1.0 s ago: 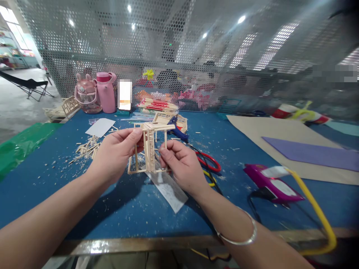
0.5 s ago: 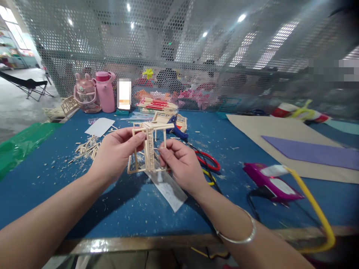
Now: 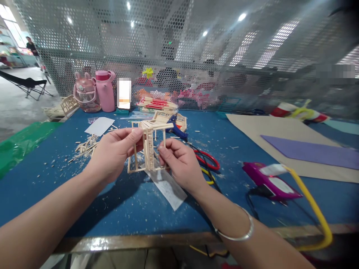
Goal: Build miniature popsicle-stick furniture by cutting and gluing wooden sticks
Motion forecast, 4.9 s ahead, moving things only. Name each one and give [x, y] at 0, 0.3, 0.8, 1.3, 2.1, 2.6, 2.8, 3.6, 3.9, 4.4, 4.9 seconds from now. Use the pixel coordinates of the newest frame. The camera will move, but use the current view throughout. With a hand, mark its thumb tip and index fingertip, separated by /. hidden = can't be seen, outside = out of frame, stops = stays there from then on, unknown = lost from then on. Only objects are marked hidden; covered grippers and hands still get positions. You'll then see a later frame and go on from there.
miniature wooden stick bench: [149, 147] [148, 147] [155, 141] [167, 127] [141, 134] [141, 136] [141, 136] [141, 140] [140, 137] [144, 135] [144, 136]
left hand: [146, 128]/[147, 135] [147, 128]/[147, 135] [141, 128]/[144, 127] [157, 146]/[152, 135] [131, 137]/[132, 130] [132, 140]/[132, 134] [132, 141]/[131, 136] [127, 137]/[131, 136] [126, 137]/[131, 134] [126, 136]/[127, 127] [111, 124]/[104, 132]
right hand: [159, 145]/[159, 154] [158, 145]/[159, 154] [165, 139]/[166, 146] [170, 137]/[171, 142] [175, 222]/[187, 235] [192, 141]/[189, 142] [162, 135]/[160, 138] [156, 138]/[159, 143] [156, 138]/[158, 142] [162, 137]/[160, 142] [164, 136]/[161, 141]

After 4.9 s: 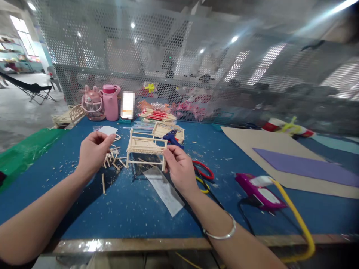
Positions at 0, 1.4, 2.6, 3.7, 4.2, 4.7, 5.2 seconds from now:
left hand: [118, 135]/[111, 142] [133, 153]/[133, 144] [135, 155]/[136, 146] [134, 152]/[132, 144] [136, 158]/[139, 151] [143, 160]/[144, 159] [142, 161]/[143, 163]
right hand: [164, 148]/[161, 152] [159, 153]/[158, 150] [162, 148]/[161, 150] [160, 152]/[161, 152] [152, 158]/[154, 157] [145, 167]/[146, 166] [142, 169]/[144, 170]

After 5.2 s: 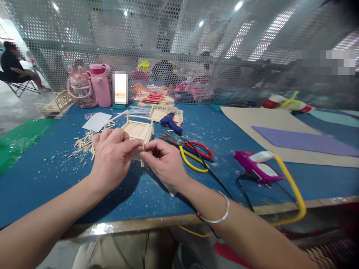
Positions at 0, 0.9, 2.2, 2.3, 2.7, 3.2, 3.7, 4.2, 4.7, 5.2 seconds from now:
blue hot glue gun: [170, 123] [170, 123] [170, 123] [170, 123] [170, 123] [170, 119] [177, 109] [199, 103] [203, 121] [193, 130]
left hand: [139, 144]/[140, 146] [131, 137]/[129, 128] [131, 136]/[130, 129] [131, 137]/[130, 129] [132, 135]/[131, 131] [128, 132]/[127, 129] [130, 134]/[132, 130] [126, 129]/[126, 128] stops
right hand: [140, 152]/[142, 153] [157, 136]/[159, 134] [158, 132]/[159, 134] [158, 131]/[158, 134] [173, 120]/[169, 126] [177, 127]/[175, 121] [172, 114]/[175, 118] [186, 114]/[182, 115] [203, 133]/[190, 145] [196, 139]/[189, 146]

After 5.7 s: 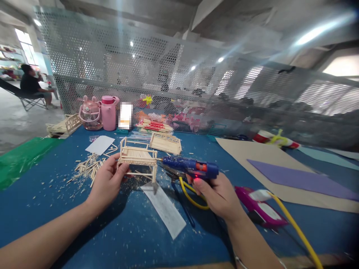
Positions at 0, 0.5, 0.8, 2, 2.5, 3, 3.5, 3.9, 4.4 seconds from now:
blue hot glue gun: [190, 167] [189, 167] [188, 168] [178, 132] [169, 137] [171, 140] stops
left hand: [130, 161]/[128, 156] [131, 160]/[129, 156] [130, 160]/[128, 155] [131, 162]/[131, 158] [131, 162]/[129, 158] [131, 165]/[130, 155] [131, 171]/[126, 151] [130, 170]/[126, 166] [132, 179]/[126, 174]
right hand: [193, 177]/[191, 185] [191, 178]/[187, 182] [191, 179]/[186, 183] [181, 133]/[182, 129] [172, 141]/[171, 138] [153, 175]/[158, 163] [155, 171]/[160, 158] [154, 171]/[157, 157] [178, 183]/[180, 177]

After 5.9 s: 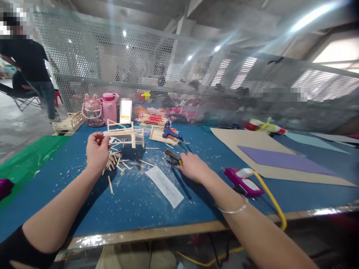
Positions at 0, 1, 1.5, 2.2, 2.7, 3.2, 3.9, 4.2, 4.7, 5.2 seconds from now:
miniature wooden stick bench: [126, 134] [124, 134] [123, 134] [120, 133] [123, 134] [128, 137] [144, 148] [147, 149] stops
scissors with red and yellow handles: [182, 162] [191, 165] [191, 165] [191, 165] [191, 165] [191, 165] [191, 165] [191, 165] [190, 155] [187, 154]
short wooden stick: [151, 148] [147, 146] [142, 148] [136, 152] hidden hidden hidden hidden hidden hidden
short wooden stick: [148, 163] [148, 163] [148, 163] [148, 163] [133, 163] hidden hidden hidden hidden hidden
left hand: [108, 136]/[103, 135] [108, 136]/[103, 135] [108, 135]/[102, 135] [104, 134]/[99, 134] [109, 136]/[103, 135] [116, 139]/[110, 138] [136, 165]/[132, 164] [122, 168]/[124, 169] [133, 134]/[133, 131] [133, 124]/[131, 127]
right hand: [176, 165]/[178, 160] [145, 150]/[146, 147] [167, 143]/[169, 140] [142, 152]/[139, 152] [139, 160]/[132, 155] [117, 166]/[110, 163] [171, 169]/[175, 173] [182, 153]/[182, 154] [198, 170]/[193, 167] [198, 165]/[189, 162]

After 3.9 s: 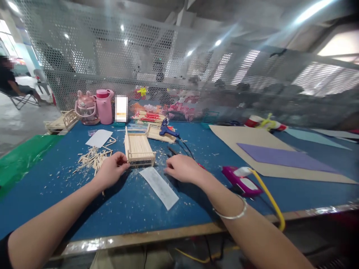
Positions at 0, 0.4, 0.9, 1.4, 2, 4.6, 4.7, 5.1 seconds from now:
scissors with red and yellow handles: [188, 161] [188, 161] [185, 154] [183, 152] [184, 131] [154, 126] [158, 131] [179, 160]
plastic-wrapped long stick: hidden hidden hidden hidden hidden hidden [134, 118] [126, 104]
left hand: [129, 164]/[126, 163] [115, 167]/[118, 168] [130, 131]/[129, 129] [128, 122]/[127, 125] [130, 118]/[127, 122] [135, 124]/[134, 123] [131, 119]/[132, 121] [128, 99]/[129, 102]
right hand: [166, 168]/[170, 172] [178, 150]/[179, 152] [195, 168]/[189, 165] [194, 164]/[186, 160] [178, 143]/[177, 143] [147, 122]/[148, 134] unknown

